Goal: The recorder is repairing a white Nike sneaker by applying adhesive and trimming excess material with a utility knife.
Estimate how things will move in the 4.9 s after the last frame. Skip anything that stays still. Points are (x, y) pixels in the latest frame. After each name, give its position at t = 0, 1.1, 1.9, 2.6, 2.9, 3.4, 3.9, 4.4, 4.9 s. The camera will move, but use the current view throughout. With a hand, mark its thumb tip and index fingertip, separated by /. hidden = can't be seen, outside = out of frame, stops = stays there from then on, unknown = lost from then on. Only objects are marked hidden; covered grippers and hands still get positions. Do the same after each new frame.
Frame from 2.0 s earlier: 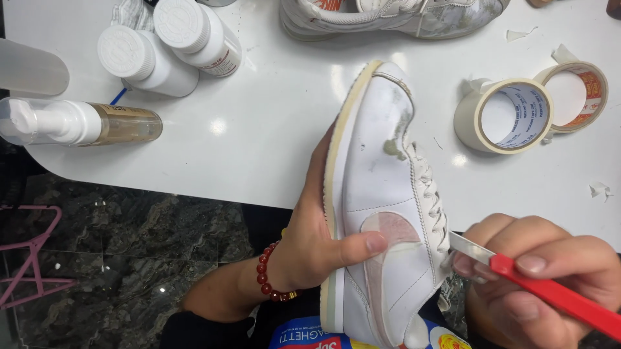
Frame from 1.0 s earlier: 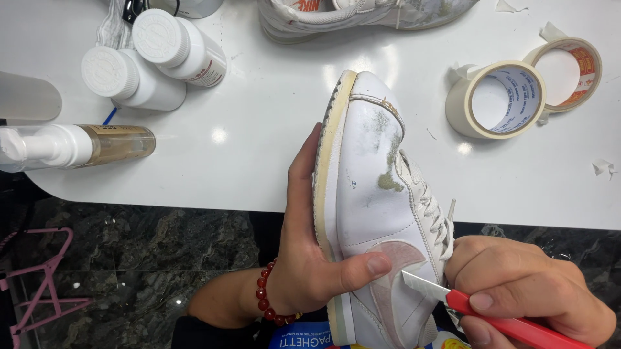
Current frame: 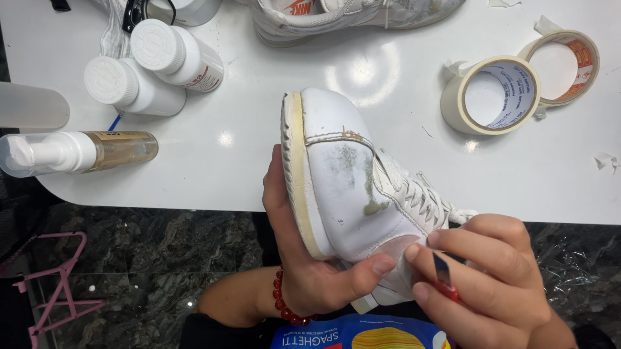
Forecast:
white Nike sneaker with taped swoosh: (364, 208) (359, 203) (327, 251) (304, 231) (303, 242) (299, 231) (311, 228) (326, 225) (353, 193)
red utility knife: (449, 289) (505, 298) (620, 259) outside outside (564, 321) (497, 315) (490, 307) (542, 274)
left hand: (378, 260)/(279, 160) (372, 251)/(284, 143) (236, 246)/(329, 230) (261, 240)/(297, 222) (256, 205)/(289, 184) (279, 265)/(298, 235) (288, 286)/(295, 252) (342, 280)/(327, 228) (345, 198)/(301, 141)
right hand: (408, 280)/(418, 281) (422, 277)/(486, 286) (585, 313)/(605, 240) outside outside (573, 341)/(556, 286) (485, 312)/(515, 298) (480, 302)/(510, 289) (509, 241)/(496, 214)

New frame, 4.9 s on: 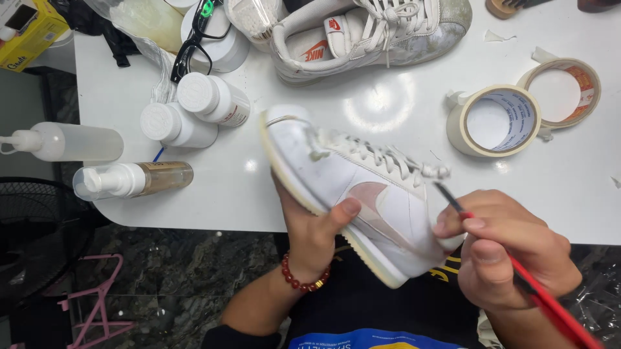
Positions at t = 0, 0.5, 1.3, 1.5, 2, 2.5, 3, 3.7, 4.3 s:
white Nike sneaker with taped swoosh: (357, 199) (363, 161) (366, 144) (365, 144) (364, 142) (366, 140) (364, 140) (361, 133) (369, 125)
red utility knife: (516, 269) (479, 170) (450, 177) (448, 172) (447, 171) (449, 166) (443, 164) (442, 163) (434, 190)
left hand: (348, 202)/(311, 152) (366, 140)/(356, 99) (372, 138)/(364, 91) (372, 139)/(362, 90) (371, 142)/(361, 92) (357, 172)/(358, 86) (356, 173)/(357, 88) (354, 170)/(350, 88) (371, 165)/(369, 135)
right hand: (486, 238)/(479, 215) (426, 165)/(441, 163) (406, 173)/(419, 171) (402, 171)/(415, 172) (400, 174)/(412, 170) (400, 170)/(414, 172) (399, 167)/(414, 169) (401, 167)/(414, 169) (409, 181)/(424, 171)

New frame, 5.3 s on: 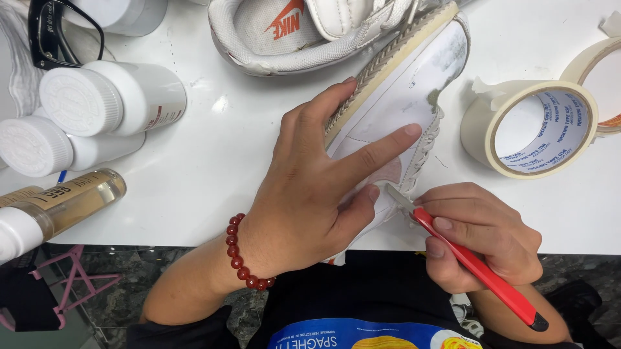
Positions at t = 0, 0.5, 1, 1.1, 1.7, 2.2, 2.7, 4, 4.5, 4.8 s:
white Nike sneaker with taped swoosh: (386, 141) (386, 138) (386, 136) (386, 136) (386, 134) (388, 133) (386, 134) (395, 202) (388, 213) (382, 206)
red utility knife: (468, 259) (470, 255) (476, 254) (476, 253) (481, 253) (485, 255) (488, 254) (469, 276) (504, 312) (477, 297)
left hand: (367, 189)/(413, 141) (369, 189)/(415, 138) (368, 189)/(413, 136) (367, 192)/(412, 136) (370, 191)/(412, 138) (368, 189)/(412, 138) (370, 191)/(412, 138) (394, 163)/(409, 78) (383, 175)/(361, 137) (381, 180)/(353, 142)
right hand: (431, 221)/(444, 214) (429, 218)/(441, 211) (434, 215)/(447, 211) (434, 214)/(447, 210) (438, 218)/(450, 212) (440, 219)/(456, 214) (441, 217)/(456, 212) (415, 251)/(458, 227) (474, 265)/(471, 239) (450, 251)/(467, 251)

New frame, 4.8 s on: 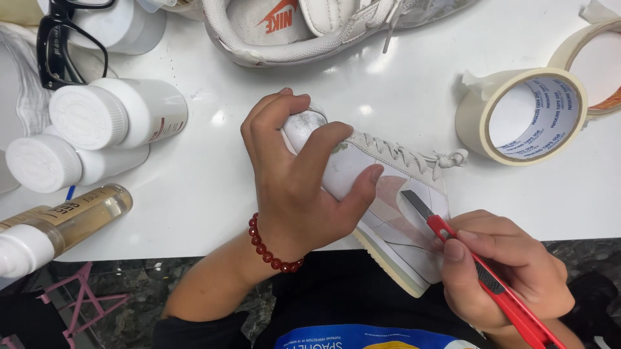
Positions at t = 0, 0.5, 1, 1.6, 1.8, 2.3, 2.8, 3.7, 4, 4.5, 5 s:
white Nike sneaker with taped swoosh: (378, 192) (370, 182) (368, 180) (368, 182) (369, 183) (369, 182) (369, 183) (371, 179) stops
red utility knife: (483, 274) (471, 266) (467, 262) (463, 267) (466, 265) (463, 264) (461, 264) (463, 264) (466, 262) (474, 257) (470, 258)
left hand: (374, 168)/(343, 132) (371, 169)/(339, 131) (385, 179)/(340, 127) stops
right hand: (451, 231)/(469, 230) (441, 230)/(461, 229) (436, 234)/(455, 226) (427, 245)/(447, 233) (432, 241)/(453, 230) (429, 240)/(449, 229) (423, 245)/(442, 231) (428, 244)/(445, 231) (430, 245)/(447, 235) (437, 248)/(454, 229) (434, 249)/(450, 232)

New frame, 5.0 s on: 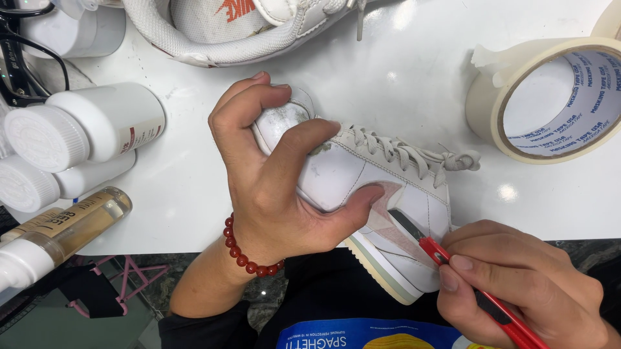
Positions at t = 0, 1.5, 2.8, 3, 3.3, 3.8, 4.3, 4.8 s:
white Nike sneaker with taped swoosh: (363, 190) (366, 191) (320, 261) (314, 266) (318, 263) (326, 272) (329, 242) (333, 235)
red utility knife: (475, 289) (473, 296) (421, 243) (394, 268) stops
left hand: (376, 189)/(328, 131) (378, 190)/(331, 132) (319, 246)/(257, 219) (322, 260)/(260, 210) (330, 276)/(298, 226) (330, 289)/(340, 193) (338, 285)/(292, 225) (338, 281)/(289, 232)
right hand: (436, 267)/(456, 252) (433, 284)/(464, 280) (431, 250)/(422, 229) (354, 272)/(353, 250) (362, 273)/(353, 257) (357, 283)/(357, 260) (355, 269)/(351, 273) (359, 267)/(350, 270)

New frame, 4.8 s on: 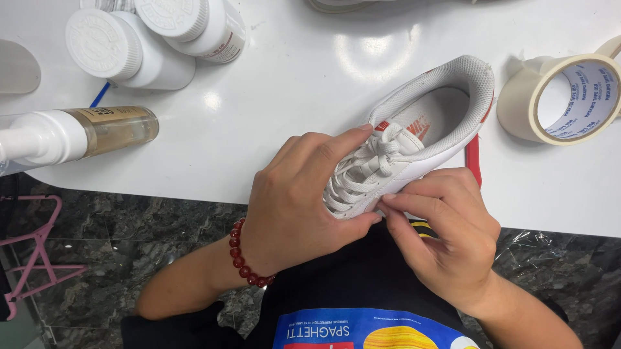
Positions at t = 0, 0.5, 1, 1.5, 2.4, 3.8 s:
left hand: (372, 214)/(367, 129) (374, 214)/(368, 127) (375, 218)/(368, 129) (377, 222)/(366, 130) (366, 215)/(365, 128) (351, 218)/(360, 107)
right hand: (387, 209)/(392, 196) (384, 209)/(389, 196) (384, 209)/(390, 195) (387, 206)/(397, 190) (385, 195)/(401, 193) (407, 193)/(403, 186)

